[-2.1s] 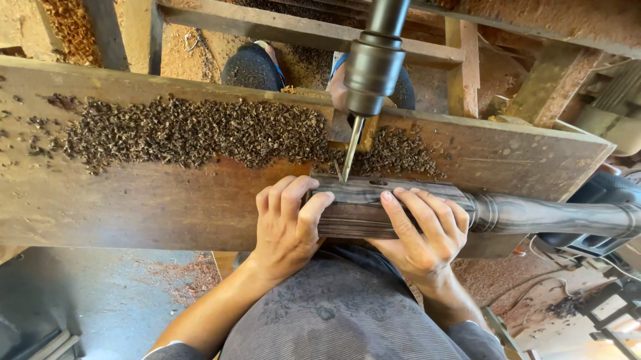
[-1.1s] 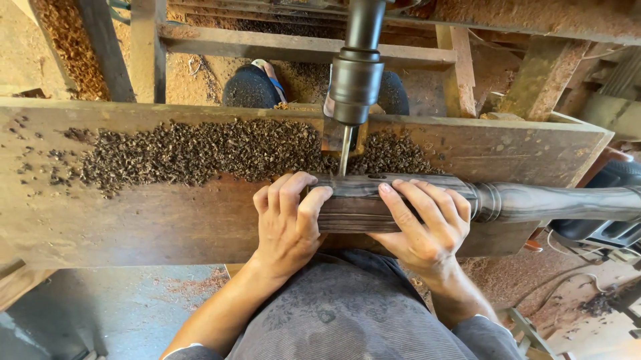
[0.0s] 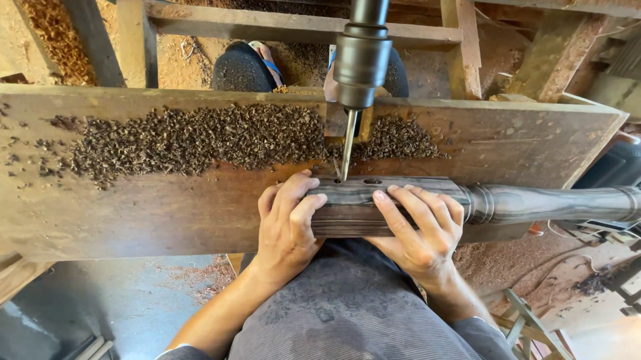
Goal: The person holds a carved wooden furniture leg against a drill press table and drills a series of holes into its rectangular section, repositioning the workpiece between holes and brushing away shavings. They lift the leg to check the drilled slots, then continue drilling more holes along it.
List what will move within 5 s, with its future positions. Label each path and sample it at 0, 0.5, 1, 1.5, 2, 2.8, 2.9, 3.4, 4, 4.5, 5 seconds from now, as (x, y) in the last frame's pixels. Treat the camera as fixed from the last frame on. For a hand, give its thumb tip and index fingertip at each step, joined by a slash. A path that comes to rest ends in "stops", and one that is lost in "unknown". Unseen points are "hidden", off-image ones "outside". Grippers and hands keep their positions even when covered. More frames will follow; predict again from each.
carved dark wooden furniture leg: (476, 204) (474, 203) (476, 202) (477, 201) (478, 203) (484, 199) (480, 205) (470, 229) (474, 218) (473, 214) (478, 213)
left hand: (328, 214)/(318, 198) (324, 215)/(319, 196) (326, 216)/(318, 192) (327, 216)/(320, 188) (325, 214)/(321, 183) (327, 210)/(323, 178) (325, 214)/(322, 183) (343, 263)/(339, 205) (314, 222)/(321, 199) (314, 219)/(321, 194) (316, 217)/(323, 191)
right hand: (360, 222)/(379, 194) (357, 219)/(378, 194) (359, 217)/(378, 191) (357, 215)/(379, 189) (361, 212)/(381, 185) (364, 205)/(383, 181) (363, 213)/(382, 187) (370, 241)/(382, 210) (380, 233)/(392, 202) (373, 226)/(391, 196) (381, 223)/(394, 195)

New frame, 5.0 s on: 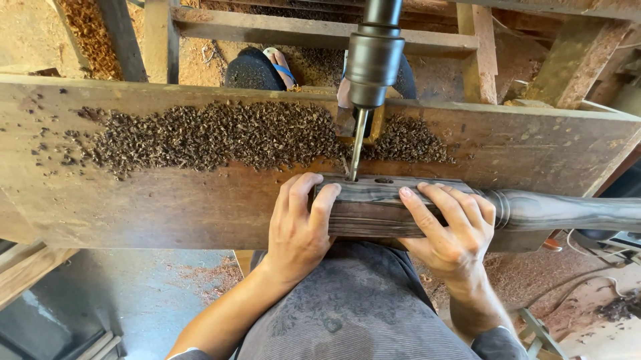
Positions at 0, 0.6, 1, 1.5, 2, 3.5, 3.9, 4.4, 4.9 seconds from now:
carved dark wooden furniture leg: (493, 210) (495, 207) (499, 204) (503, 203) (496, 214) (492, 217) (477, 217) stops
left hand: (325, 210)/(334, 183) (327, 207)/(336, 180) (329, 203)/(337, 176) (327, 203)/(338, 172) (325, 212)/(335, 186) (324, 213)/(333, 186) (313, 218)/(317, 192) (316, 218)/(318, 189) (314, 216)/(320, 185)
right hand: (391, 218)/(406, 190) (391, 216)/(408, 186) (395, 213)/(410, 183) (399, 210)/(413, 178) (393, 222)/(407, 194) stops

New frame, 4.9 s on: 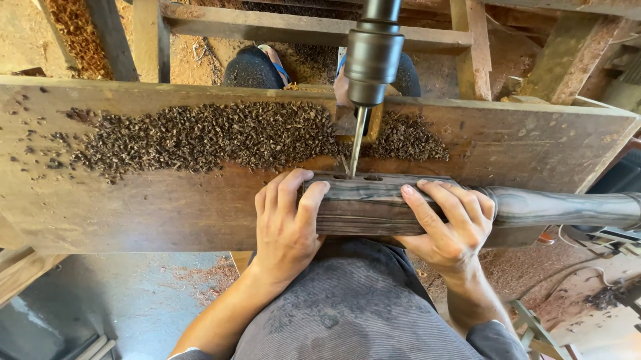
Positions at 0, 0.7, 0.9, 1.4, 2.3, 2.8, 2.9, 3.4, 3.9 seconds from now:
left hand: (316, 213)/(323, 181) (318, 213)/(325, 179) (319, 213)/(326, 179) (316, 209)/(328, 175) (324, 210)/(321, 180) (326, 217)/(322, 187) (324, 216)/(322, 186) (331, 211)/(323, 181) (320, 205)/(322, 174)

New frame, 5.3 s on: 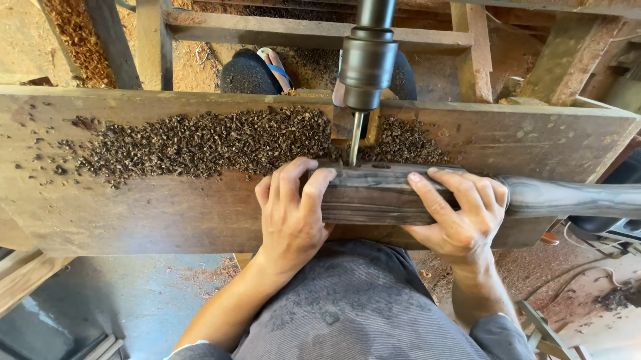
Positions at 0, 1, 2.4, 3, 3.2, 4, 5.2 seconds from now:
carved dark wooden furniture leg: (493, 196) (468, 251) (462, 210) (463, 207) (462, 206) (464, 206) (473, 213)
left hand: (326, 201)/(326, 171) (311, 278)/(295, 216) (306, 214)/(310, 191) (310, 212)/(311, 188) (310, 211)/(312, 187) (309, 212)/(311, 184) (311, 217)/(317, 190)
right hand: (398, 206)/(412, 178) (381, 247)/(392, 230) (382, 224)/(393, 196) (379, 220)/(393, 192) (383, 221)/(393, 191) (384, 214)/(393, 189) (390, 223)/(398, 195)

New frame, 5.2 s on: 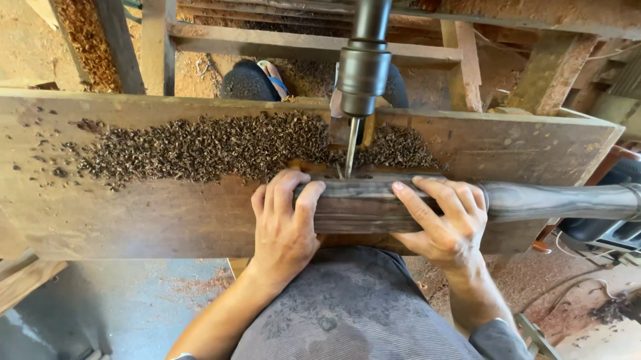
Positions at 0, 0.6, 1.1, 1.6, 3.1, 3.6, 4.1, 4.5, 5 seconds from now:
carved dark wooden furniture leg: (474, 201) (454, 212) (460, 203) (466, 191) (473, 198) (468, 196) (462, 194) (456, 190) (475, 190)
left hand: (312, 212)/(319, 181) (312, 238)/(313, 194) (305, 214)/(309, 187) (305, 201)/(310, 170) (315, 214)/(313, 185) (303, 209)/(303, 182) (308, 200)/(304, 175) (303, 203)/(300, 181) (311, 212)/(307, 178)
right hand: (391, 216)/(399, 186) (377, 233)/(385, 206) (378, 222)/(392, 193) (388, 206)/(396, 177) (397, 215)/(403, 186) (390, 215)/(397, 184) (393, 211)/(402, 178) (396, 215)/(400, 181) (394, 207)/(403, 177)

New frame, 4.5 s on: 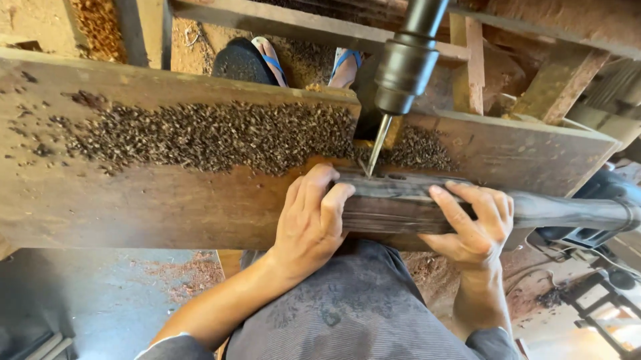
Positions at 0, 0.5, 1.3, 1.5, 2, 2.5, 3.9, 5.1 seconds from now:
carved dark wooden furniture leg: (497, 208) (510, 209) (506, 214) (503, 213) (508, 213) (501, 210) (476, 302) (486, 315)
left hand: (336, 205)/(345, 185) (340, 214)/(351, 182) (334, 209)/(349, 179) (335, 207)/(345, 180) (340, 213)/(351, 182) (332, 211)/(344, 177) (330, 281)/(337, 279) (346, 277)/(362, 267)
right hand: (421, 224)/(434, 192) (421, 216)/(439, 189) (423, 217)/(441, 189) (421, 219)/(438, 189) (426, 224)/(442, 191) (415, 214)/(434, 186) (390, 292)/(412, 291) (396, 290)/(429, 272)

